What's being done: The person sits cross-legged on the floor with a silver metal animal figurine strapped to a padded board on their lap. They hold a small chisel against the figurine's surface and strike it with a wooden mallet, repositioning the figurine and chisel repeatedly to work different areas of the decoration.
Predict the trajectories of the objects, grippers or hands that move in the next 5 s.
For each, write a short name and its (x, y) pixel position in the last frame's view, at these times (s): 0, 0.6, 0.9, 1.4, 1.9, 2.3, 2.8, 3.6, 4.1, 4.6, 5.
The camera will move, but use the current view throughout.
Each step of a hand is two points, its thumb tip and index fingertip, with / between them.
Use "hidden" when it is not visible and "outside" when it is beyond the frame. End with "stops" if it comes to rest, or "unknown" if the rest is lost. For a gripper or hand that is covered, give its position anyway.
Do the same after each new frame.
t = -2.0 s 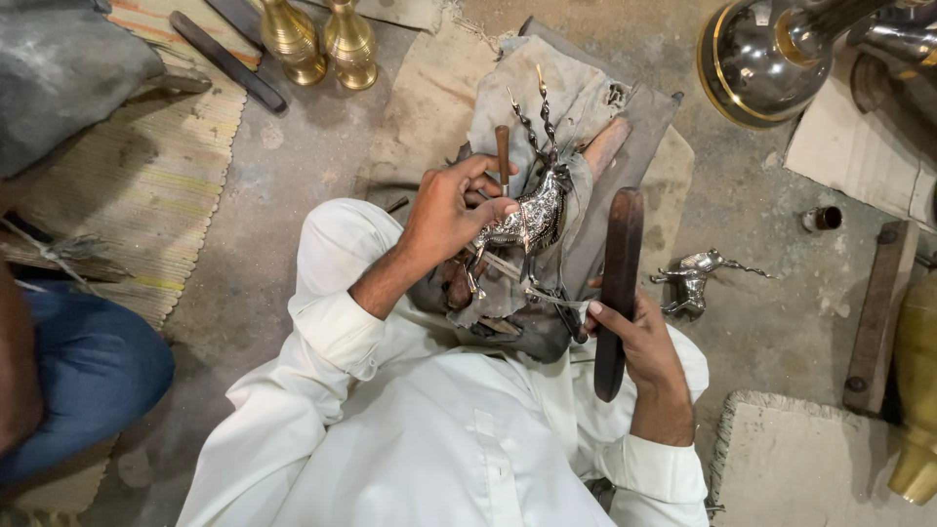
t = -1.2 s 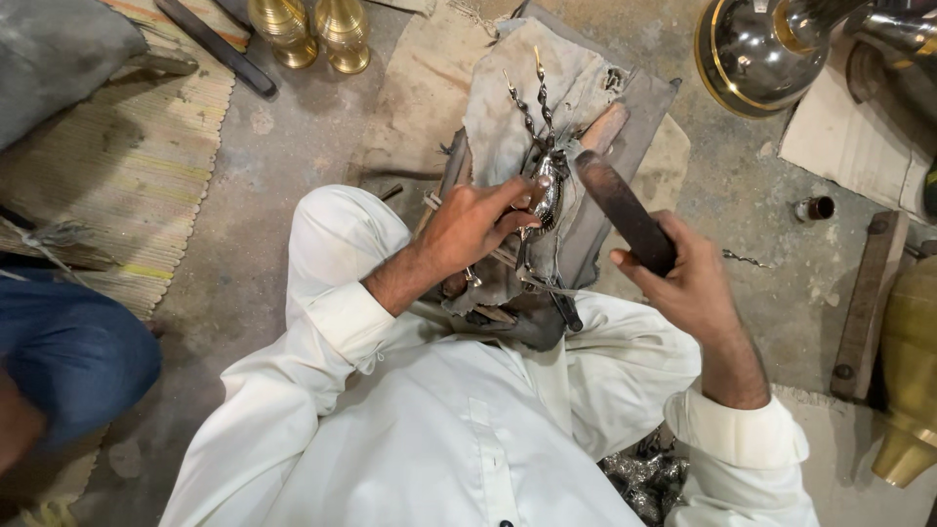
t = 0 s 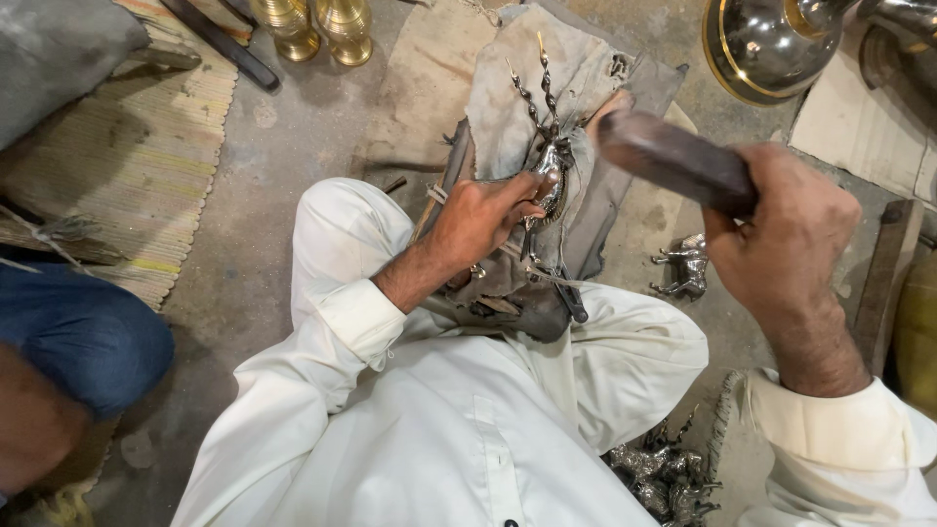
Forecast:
small brown chisel: (545, 184) (549, 187) (552, 188) (555, 179) (551, 175) (543, 172) (539, 176) (539, 174) (533, 166) (530, 155) (524, 146)
dark wooden mallet stick: (703, 173) (721, 201) (721, 202) (716, 192) (707, 187) (701, 187) (696, 185) (693, 184) (686, 173) (684, 164) (692, 116)
left hand: (535, 211)/(543, 182) (523, 213)/(550, 177) (527, 208)/(551, 173) (531, 201)/(547, 172) (528, 199)/(540, 170) (516, 198)/(532, 163) (509, 198)/(530, 168) (504, 201)/(526, 169) (504, 195)/(524, 160) (508, 188)/(516, 155) (509, 184)/(511, 150)
right hand: (712, 188)/(724, 161) (719, 206)/(720, 180) (716, 199)/(723, 184) (714, 199)/(721, 174) (710, 200)/(719, 176) (701, 198)/(703, 171) (696, 198)/(696, 173) (698, 198)/(699, 169) (686, 185)/(697, 166) (677, 175)/(687, 156) (678, 149)/(703, 128)

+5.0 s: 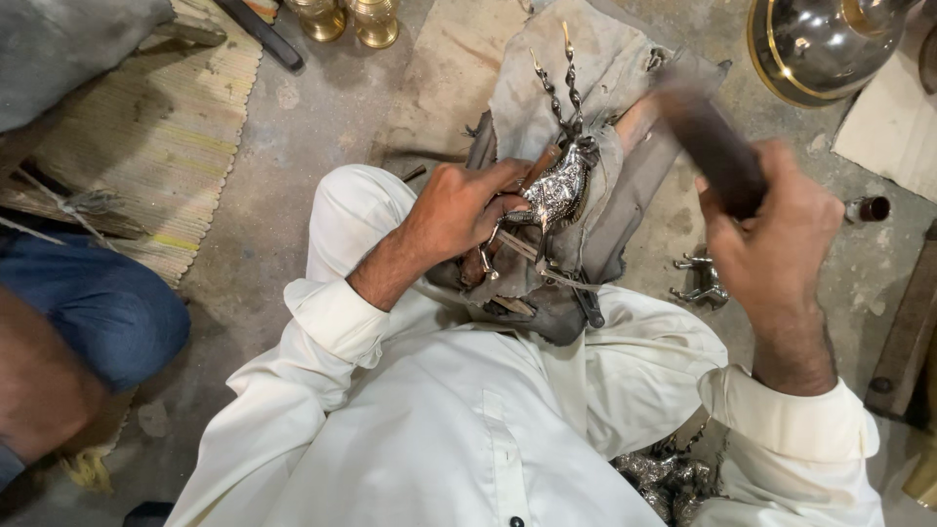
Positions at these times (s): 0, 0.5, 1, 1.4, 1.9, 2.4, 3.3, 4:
small brown chisel: (539, 167) (389, 102) (390, 111) (390, 118) (391, 126) (465, 215) (538, 236) (448, 253)
dark wooden mallet stick: (720, 151) (719, 243) (553, 369) stops
beige cord strap: (517, 244) (517, 244) (513, 241) (499, 231) (491, 232) (519, 259) (524, 295) (498, 280)
left hand: (521, 204)/(525, 171) (407, 130)/(405, 120) (474, 166)/(477, 141) (435, 86)/(430, 91) (400, 157)/(414, 120) (499, 241)/(488, 210) (517, 254)/(528, 231) (446, 270)/(445, 249)
right hand: (703, 183)/(731, 165) (671, 258)/(688, 249) (571, 293)/(592, 279) (532, 263)/(542, 266) (566, 317)/(571, 311) (538, 251)/(543, 249) (558, 260)/(587, 232) (519, 311)/(549, 288)

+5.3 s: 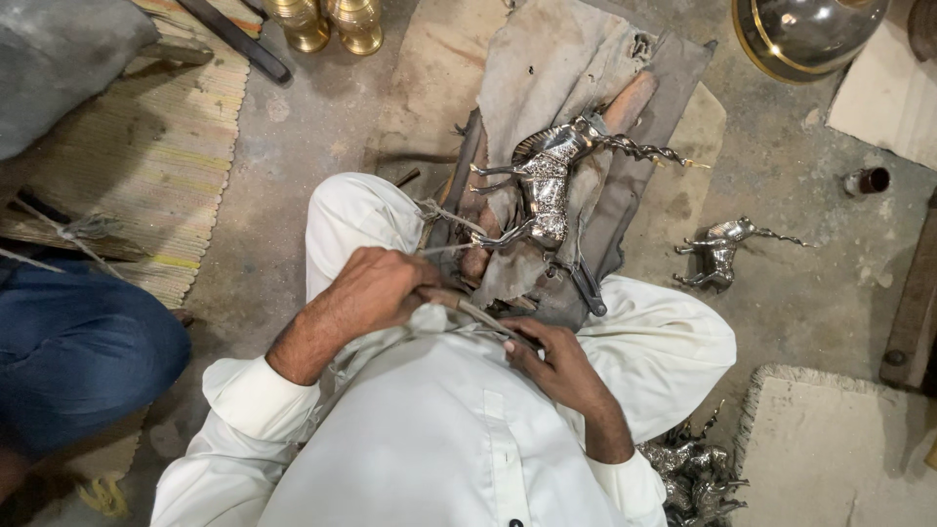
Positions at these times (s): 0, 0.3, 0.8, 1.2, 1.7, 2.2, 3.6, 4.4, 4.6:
small brown chisel: (436, 294) (419, 281) (413, 222) (446, 144) (441, 169) (396, 120) hidden hidden hidden
beige cord strap: (468, 305) (471, 309) (510, 263) (515, 231) (507, 204) (506, 195) stops
left hand: (419, 303)/(432, 289) (421, 294)/(414, 281) (438, 230)/(441, 218) (469, 158)/(456, 171) (458, 188)/(454, 174) (392, 127)/(399, 112) (452, 170)/(459, 156) (445, 154)/(447, 147) (416, 175)/(417, 163)
right hand: (507, 344)/(500, 326) (532, 342)/(524, 334) (600, 303)/(600, 299) (557, 288)/(560, 292) (547, 254)/(574, 256) (542, 255)/(569, 242) stops

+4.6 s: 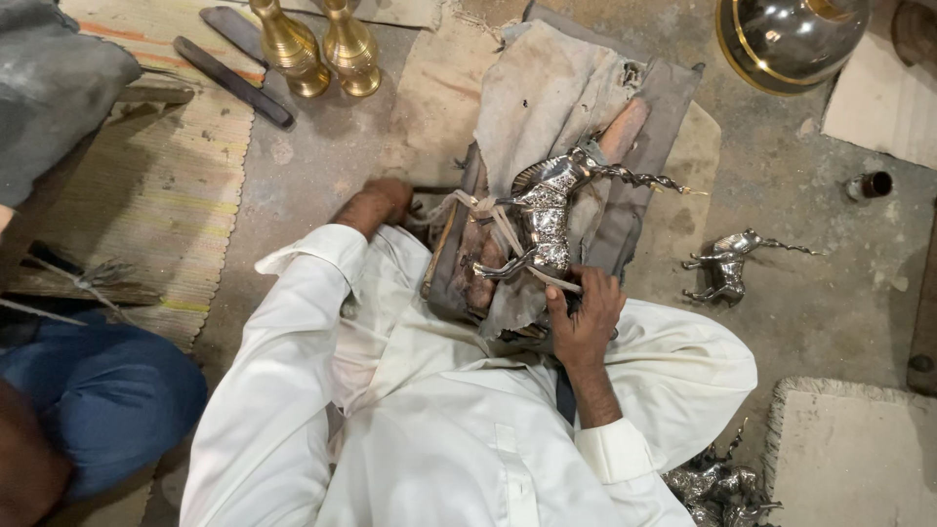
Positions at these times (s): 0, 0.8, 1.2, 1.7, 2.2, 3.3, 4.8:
small brown chisel: hidden hidden hidden hidden hidden (439, 170) (632, 269)
dark wooden mallet stick: (565, 397) (565, 397) (565, 397) (565, 397) (565, 397) (567, 403) (677, 358)
beige cord strap: (507, 230) (507, 230) (504, 231) (506, 229) (510, 239) (516, 256) (516, 256)
left hand: (413, 214)/(413, 201) (424, 233)/(432, 227) (501, 191)/(500, 178) (478, 183)/(477, 163) (464, 196)/(462, 193) (460, 215)/(458, 179) (607, 296)/(616, 265)
right hand: (546, 287)/(570, 271) (546, 287)/(569, 271) (544, 286)/(568, 270) (546, 287)/(570, 270) (548, 293)/(570, 277) (569, 372)/(594, 352) (655, 384)/(653, 361)

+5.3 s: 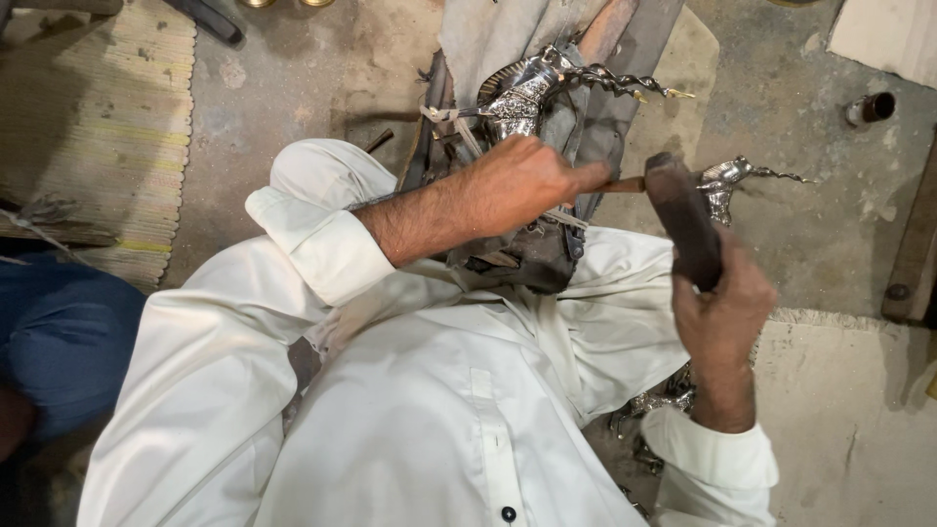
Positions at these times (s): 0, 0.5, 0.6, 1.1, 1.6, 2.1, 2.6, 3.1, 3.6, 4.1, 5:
small brown chisel: (616, 186) (617, 181) (614, 180) (608, 186) (600, 192) (593, 192) (585, 192) (574, 186) (570, 182) (570, 179) (552, 172)
dark wooden mallet stick: (688, 227) (779, 216) (704, 228) (711, 233) (744, 242) (779, 241) (752, 236) (695, 226) (697, 219) (742, 206) (738, 193)
left hand: (565, 194)/(594, 166) (565, 190)/(591, 166) (558, 182)/(590, 162) (545, 184)/(584, 164) (553, 195)/(573, 172) (548, 194)/(572, 173) (539, 191)/(564, 174) (529, 184)/(556, 170) (522, 184)/(557, 170) (517, 186)/(551, 169) (492, 184)/(538, 163)
right hand: (683, 256)/(711, 232) (724, 252)/(756, 241) (717, 265)/(734, 245) (721, 258)/(743, 241) (724, 256)/(752, 244) (726, 249)/(757, 239) (731, 245)/(741, 224) (724, 254)/(732, 230) (732, 242)/(738, 224) (734, 232)/(760, 212) (731, 224)/(746, 202)

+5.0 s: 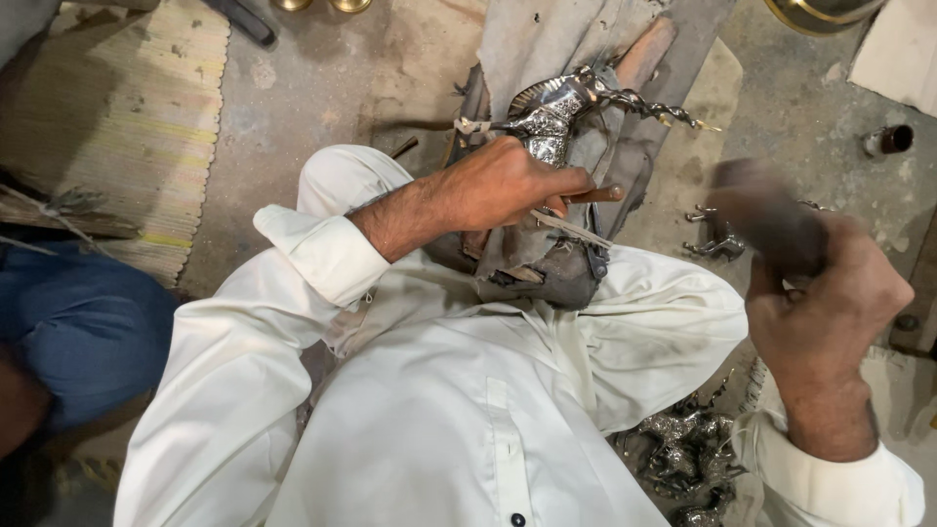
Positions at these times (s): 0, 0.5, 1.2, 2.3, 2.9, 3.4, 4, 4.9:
small brown chisel: (591, 195) (579, 195) (574, 186) (568, 177) (565, 164) (562, 154) (561, 157) (514, 119)
dark wooden mallet stick: (779, 225) (739, 230) (739, 221) (743, 188) (744, 180) (743, 174) (739, 164) (709, 170)
left hand: (530, 202)/(579, 186) (528, 201)/(575, 183) (529, 195)/(570, 177) (540, 197)/(560, 168) (547, 191)/(553, 157) (544, 188)/(550, 153) (535, 186)/(554, 144) (516, 154)/(520, 118)
right hand: (769, 255)/(788, 235) (774, 248)/(779, 234) (776, 244)/(781, 226) (774, 217)/(777, 197) (770, 206)/(770, 178) (770, 200)/(770, 164) (769, 197)/(769, 157) (727, 214)/(754, 168)

